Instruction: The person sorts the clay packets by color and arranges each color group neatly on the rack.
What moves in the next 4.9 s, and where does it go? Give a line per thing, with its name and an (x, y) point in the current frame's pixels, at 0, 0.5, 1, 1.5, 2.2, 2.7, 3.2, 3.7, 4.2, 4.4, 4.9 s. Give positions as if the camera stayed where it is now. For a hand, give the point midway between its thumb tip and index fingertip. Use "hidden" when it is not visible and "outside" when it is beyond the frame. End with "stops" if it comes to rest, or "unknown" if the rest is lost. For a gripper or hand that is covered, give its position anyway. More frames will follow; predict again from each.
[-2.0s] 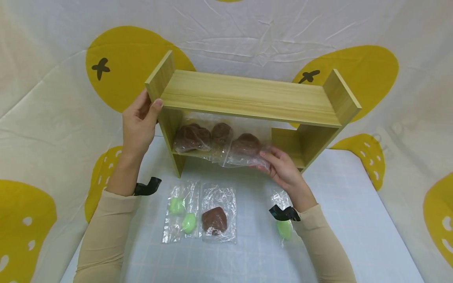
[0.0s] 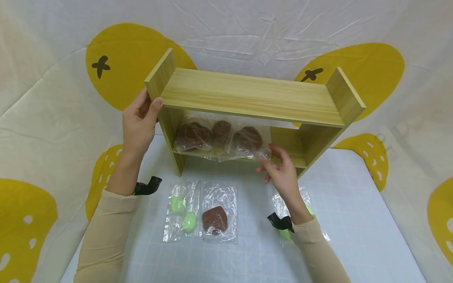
right hand: (265, 153) (273, 166) (258, 180) (247, 192) (238, 203) (234, 204) (233, 207) (226, 211) (224, 219) (224, 220) (226, 215)

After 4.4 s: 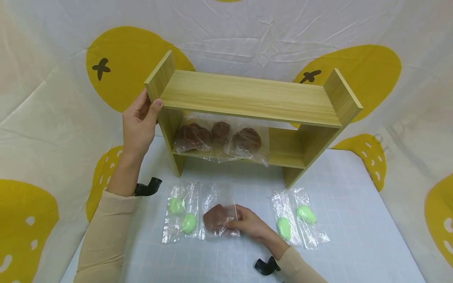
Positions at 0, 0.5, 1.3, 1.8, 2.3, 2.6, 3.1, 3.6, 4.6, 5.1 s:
clear packet of squarish brown clay: (217, 215) (219, 212) (219, 207) (236, 185) (266, 163) (276, 160) (279, 158) (281, 157) (282, 150) (282, 149)
right hand: (224, 221) (225, 215) (231, 211) (251, 191) (279, 171) (288, 167) (292, 169) (297, 173) (288, 168) (288, 166)

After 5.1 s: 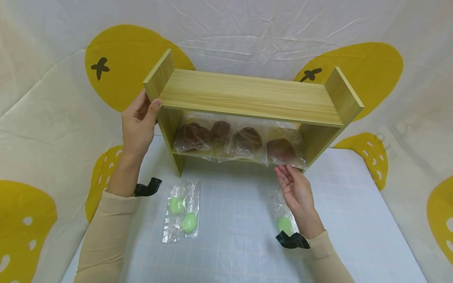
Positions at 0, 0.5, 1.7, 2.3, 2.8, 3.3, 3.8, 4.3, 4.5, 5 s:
right hand: (289, 165) (291, 168) (299, 182) (316, 196) (317, 204) (308, 209) (307, 214) (307, 212) (309, 216) (311, 218)

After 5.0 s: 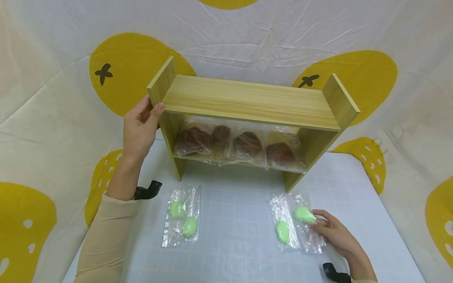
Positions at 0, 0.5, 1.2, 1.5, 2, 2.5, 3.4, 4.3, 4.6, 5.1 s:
clear packet of teardrop-shaped green clay: (306, 217) (301, 218) (285, 211) (273, 204) (248, 178) (223, 134) (191, 118) (191, 113) (193, 103) (189, 88)
right hand: (310, 221) (307, 224) (293, 217) (280, 210) (256, 184) (229, 142) (194, 129) (198, 125) (197, 116) (186, 95)

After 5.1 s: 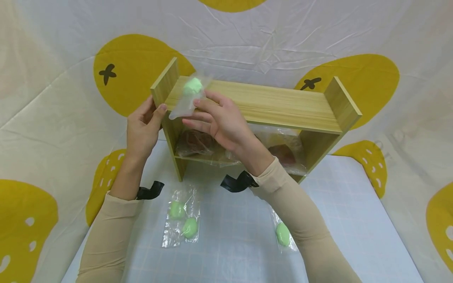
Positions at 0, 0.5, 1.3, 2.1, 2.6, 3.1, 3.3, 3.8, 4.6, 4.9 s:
right hand: (189, 96) (180, 92) (228, 117) (270, 167) (280, 192) (287, 202) (290, 208) (289, 221) stops

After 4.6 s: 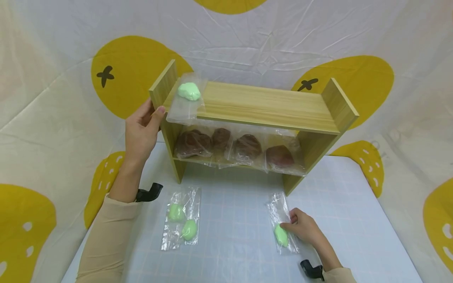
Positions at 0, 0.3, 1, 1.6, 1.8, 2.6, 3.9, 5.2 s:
clear packet of oval green clay: (281, 230) (281, 230) (279, 230) (270, 228) (269, 228) (260, 206) (246, 122) (218, 95)
right hand: (286, 224) (285, 223) (282, 224) (278, 223) (275, 222) (269, 200) (257, 111) (228, 81)

